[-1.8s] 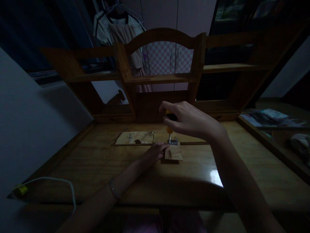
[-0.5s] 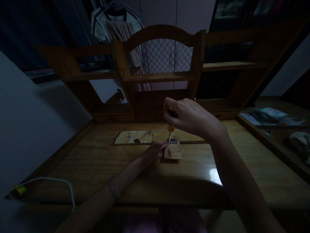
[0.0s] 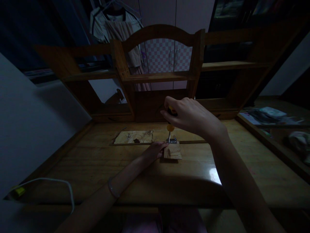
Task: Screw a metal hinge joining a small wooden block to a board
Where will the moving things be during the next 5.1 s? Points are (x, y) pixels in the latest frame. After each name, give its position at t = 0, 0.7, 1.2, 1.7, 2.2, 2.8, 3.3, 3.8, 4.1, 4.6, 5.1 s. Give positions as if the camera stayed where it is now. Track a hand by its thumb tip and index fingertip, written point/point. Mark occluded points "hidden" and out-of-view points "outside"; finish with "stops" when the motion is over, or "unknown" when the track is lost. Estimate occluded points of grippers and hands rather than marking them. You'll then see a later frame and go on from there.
right hand: (165, 112)/(169, 111) (167, 115)/(165, 113) (168, 118)/(165, 113) (167, 118)/(166, 111) (168, 118)/(168, 113) (169, 116)/(167, 110) (166, 118)/(165, 113) (167, 117)/(164, 111) (167, 112)/(166, 104) (167, 118)/(166, 110) (167, 114)/(169, 108)

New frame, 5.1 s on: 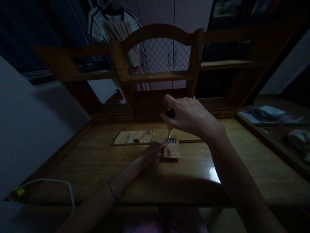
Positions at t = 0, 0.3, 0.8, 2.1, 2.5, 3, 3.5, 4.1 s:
right hand: (166, 114)/(168, 108) (166, 119)/(163, 113) (166, 117)/(165, 113) (166, 118)/(163, 113) (165, 118)/(164, 112) (164, 118)/(162, 113) (165, 117)/(161, 112) (165, 115)/(164, 112)

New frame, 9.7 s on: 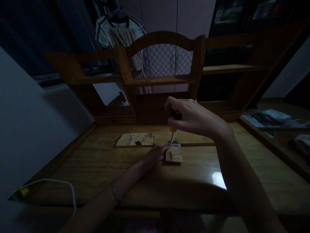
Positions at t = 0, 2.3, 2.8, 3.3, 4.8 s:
left hand: (169, 158)/(174, 154) (172, 148)/(173, 152) stops
right hand: (172, 120)/(168, 114) (169, 113)/(172, 111) (173, 116)/(172, 112) (177, 119)/(171, 114) (177, 119)/(174, 116)

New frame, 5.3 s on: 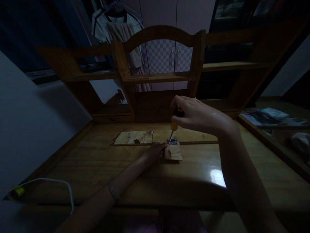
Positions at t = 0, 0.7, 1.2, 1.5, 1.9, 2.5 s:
yellow and black screwdriver: (175, 122) (171, 123) (172, 124) (172, 123) (173, 121) (189, 109)
left hand: (170, 144)/(171, 147) (169, 153)/(171, 150) (170, 148)/(170, 147) (169, 151)/(170, 147) (170, 146)/(171, 149) (165, 140)/(164, 147)
right hand: (174, 117)/(173, 111) (169, 116)/(167, 112) (170, 118)/(167, 113) (170, 117)/(168, 112) (171, 114)/(170, 110) (188, 99)/(188, 94)

